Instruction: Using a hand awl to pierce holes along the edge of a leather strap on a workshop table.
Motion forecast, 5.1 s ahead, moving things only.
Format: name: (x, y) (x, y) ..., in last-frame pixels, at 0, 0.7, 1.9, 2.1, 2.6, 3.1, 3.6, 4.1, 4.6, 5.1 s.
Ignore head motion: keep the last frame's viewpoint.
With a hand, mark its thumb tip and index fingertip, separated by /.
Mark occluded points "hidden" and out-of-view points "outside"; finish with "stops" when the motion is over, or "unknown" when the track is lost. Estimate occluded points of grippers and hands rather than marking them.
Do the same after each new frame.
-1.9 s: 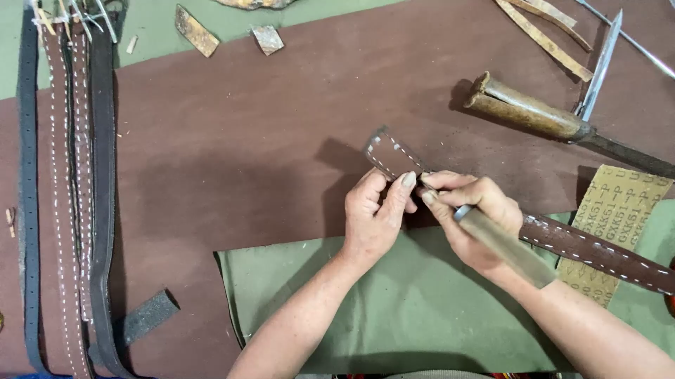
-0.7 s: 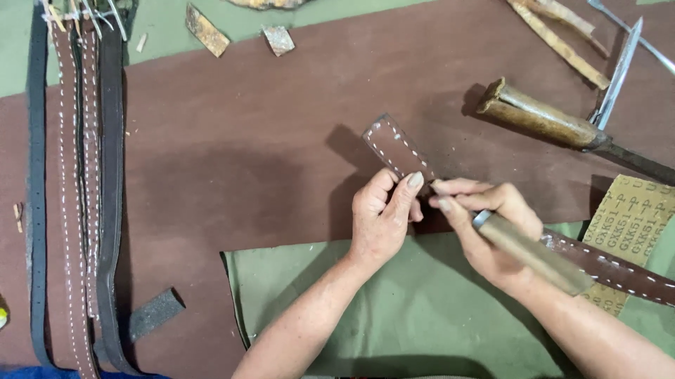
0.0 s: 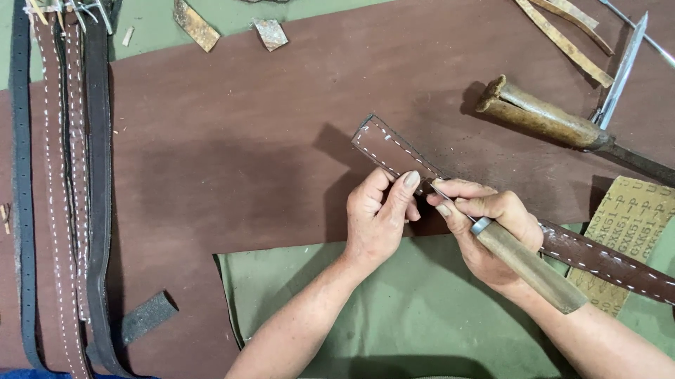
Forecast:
brown leather strap with white stitching: (550, 240) (542, 236) (564, 243) (552, 237) (566, 236) (475, 198) (480, 191) (470, 185) (502, 201) (484, 191)
awl with pale wooden handle: (508, 251) (499, 244) (527, 241) (503, 226) (467, 191) (498, 182) (495, 219) (494, 216) (479, 215) (481, 217)
left hand: (413, 176)/(409, 197) (413, 177)/(418, 187) (410, 182)/(412, 182) (410, 182)/(412, 183) (407, 176)/(403, 198) (404, 177)/(396, 200) (412, 178)/(408, 190) (413, 179)/(409, 190) (415, 183)/(412, 201) (405, 185)/(414, 177)
right hand: (446, 204)/(449, 215) (428, 200)/(444, 204) (452, 198)/(462, 198) (453, 190)/(458, 185) (472, 212)/(451, 165) (492, 204)/(484, 159) (478, 233)/(462, 196) (478, 229)/(463, 193) (475, 231)/(462, 193) (461, 227)/(448, 193)

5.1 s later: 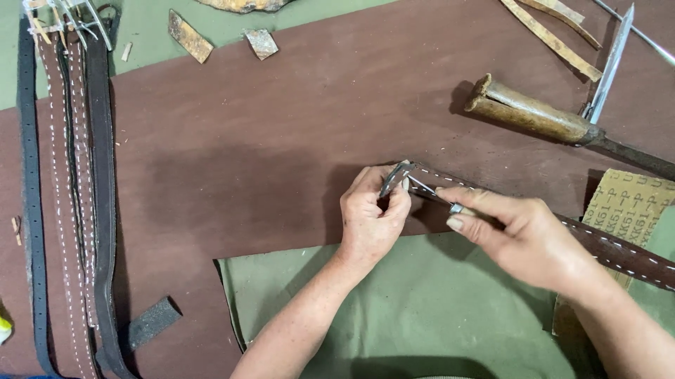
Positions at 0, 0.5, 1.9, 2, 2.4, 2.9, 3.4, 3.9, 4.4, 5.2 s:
brown leather strap with white stitching: (475, 188) (456, 180) (570, 224) (455, 177) (468, 179) (560, 225) (524, 217) (435, 183) (449, 185) (435, 186)
awl with pale wooden handle: (472, 215) (470, 211) (472, 223) (472, 221) (466, 214) (465, 221) (454, 228) (472, 220) (471, 213) (481, 214)
left hand: (397, 185)/(405, 177) (397, 191)/(406, 168) (395, 178)/(402, 165) (396, 178)/(394, 208) (399, 178)/(398, 207) (397, 181)/(404, 166) (399, 180)/(405, 165) (392, 177)/(389, 196) stops
right hand: (453, 225)/(439, 191) (456, 214)/(434, 194) (458, 213)/(429, 191) (468, 215)/(440, 188) (461, 223)/(441, 197) (454, 230)/(450, 211) (448, 234)/(454, 223) (477, 205)/(441, 181) (453, 229)/(464, 190) (482, 281)/(469, 204)

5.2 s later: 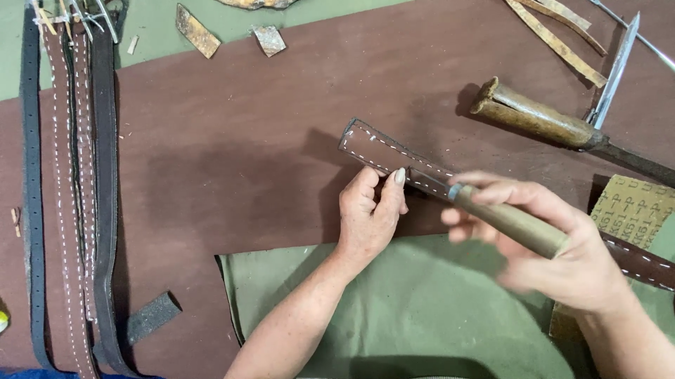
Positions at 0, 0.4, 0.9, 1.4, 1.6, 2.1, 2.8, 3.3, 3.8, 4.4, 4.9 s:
brown leather strap with white stitching: (443, 184) (531, 223) (554, 229) (551, 230) (549, 230) (546, 233) (544, 250) (580, 261) (559, 262) (541, 253) (538, 259)
awl with pale wooden handle: (490, 213) (471, 247) (510, 226) (507, 231) (506, 230) (500, 232) (493, 208) (498, 209) (512, 216) (505, 210) (494, 214)
left hand: (399, 174)/(394, 196) (409, 178)/(406, 185) (389, 170)/(404, 169) (402, 174)/(410, 193) (404, 176)/(410, 196) (408, 174)/(412, 200) (408, 155)/(414, 173) (411, 149)/(414, 165) (411, 166)/(415, 188) (404, 162)/(410, 190) (404, 168)/(409, 197)
right hand: (490, 279)/(479, 201) (423, 231)/(429, 206) (442, 205)/(456, 201) (433, 199)/(451, 199) (433, 196)/(449, 195) (432, 190)/(446, 193) (426, 175)/(440, 179) (426, 193)/(439, 178) (438, 187)/(454, 195) (433, 180)/(449, 184) (426, 179)/(440, 191)

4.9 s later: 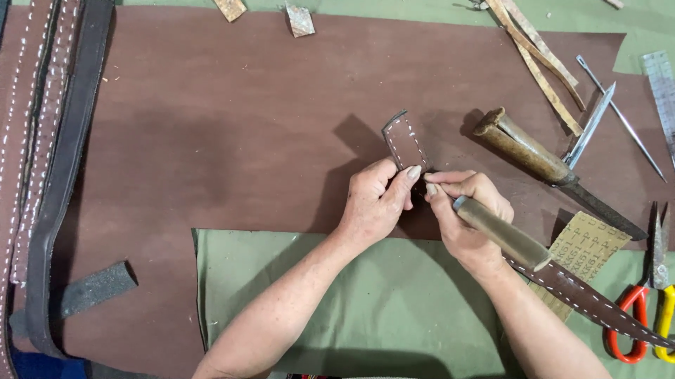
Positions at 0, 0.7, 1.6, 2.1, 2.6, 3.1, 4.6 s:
brown leather strap with white stitching: (524, 267) (519, 272) (537, 261) (534, 262) (548, 279) (537, 266) (537, 264)
awl with pale wooden handle: (488, 223) (493, 228) (518, 211) (487, 240) (484, 230) (510, 220) (510, 222)
left hand: (414, 168)/(412, 197) (417, 170)/(410, 197) (424, 166)/(419, 193) (422, 174)/(416, 201) (420, 176)/(416, 195) (421, 177)/(422, 193) (427, 185)/(425, 190)
right hand: (430, 183)/(442, 196) (439, 186)/(445, 199) (451, 187)/(462, 192) (430, 195)/(438, 203) (432, 187)/(436, 197) (445, 186)/(451, 193) (441, 187)/(446, 182)

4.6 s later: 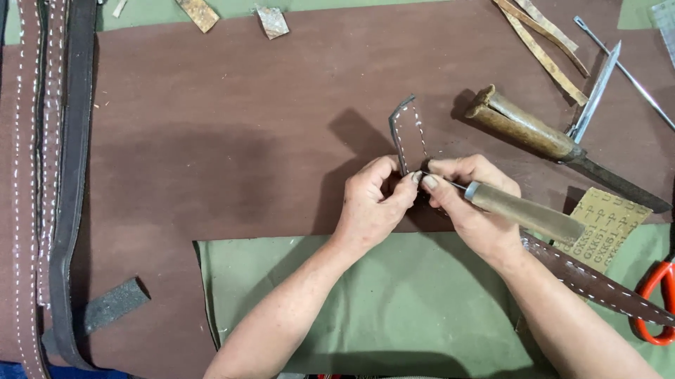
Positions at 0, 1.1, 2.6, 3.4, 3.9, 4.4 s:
brown leather strap with white stitching: (534, 247) (480, 217) (485, 221) (553, 250) (568, 257) (512, 226)
awl with pale wooden handle: (502, 204) (505, 177) (502, 184) (493, 187) (506, 178) (430, 238)
left hand: (413, 173)/(412, 179) (405, 164)/(396, 185) (402, 165)/(399, 184) (396, 163)/(401, 168) (403, 160)/(401, 179) (401, 153)/(404, 171)
right hand: (427, 175)/(432, 169) (476, 167)/(505, 181) (461, 193)/(474, 177) (458, 178)/(464, 167) (477, 172)/(477, 161) (403, 231)/(402, 235)

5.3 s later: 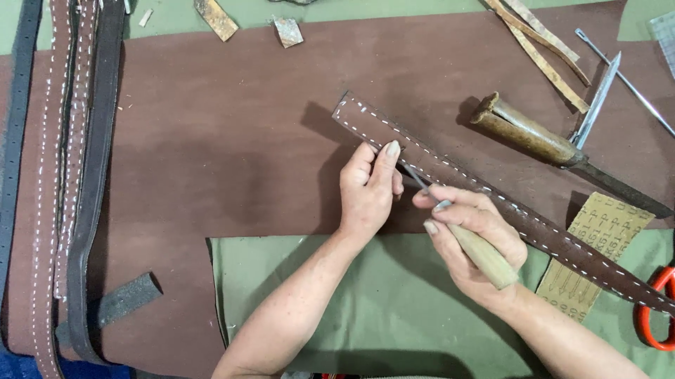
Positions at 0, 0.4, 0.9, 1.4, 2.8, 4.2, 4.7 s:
brown leather strap with white stitching: (513, 214) (512, 211) (513, 211) (518, 213) (515, 220) (555, 243) (555, 244)
awl with pale wooden handle: (464, 234) (462, 232) (461, 228) (459, 224) (440, 230) (487, 216) (485, 215)
left hand: (392, 144)/(400, 161) (391, 145)/(401, 169) (394, 148)/(403, 173) (398, 151)/(405, 175) (402, 149)/(403, 164) (403, 152)/(393, 181) (406, 156)/(393, 183)
right hand: (424, 223)/(431, 216) (425, 214)/(432, 207) (423, 211)/(432, 204) (422, 205)/(430, 199) (414, 212)/(411, 204) (457, 203)/(461, 194) (455, 202)/(460, 195)

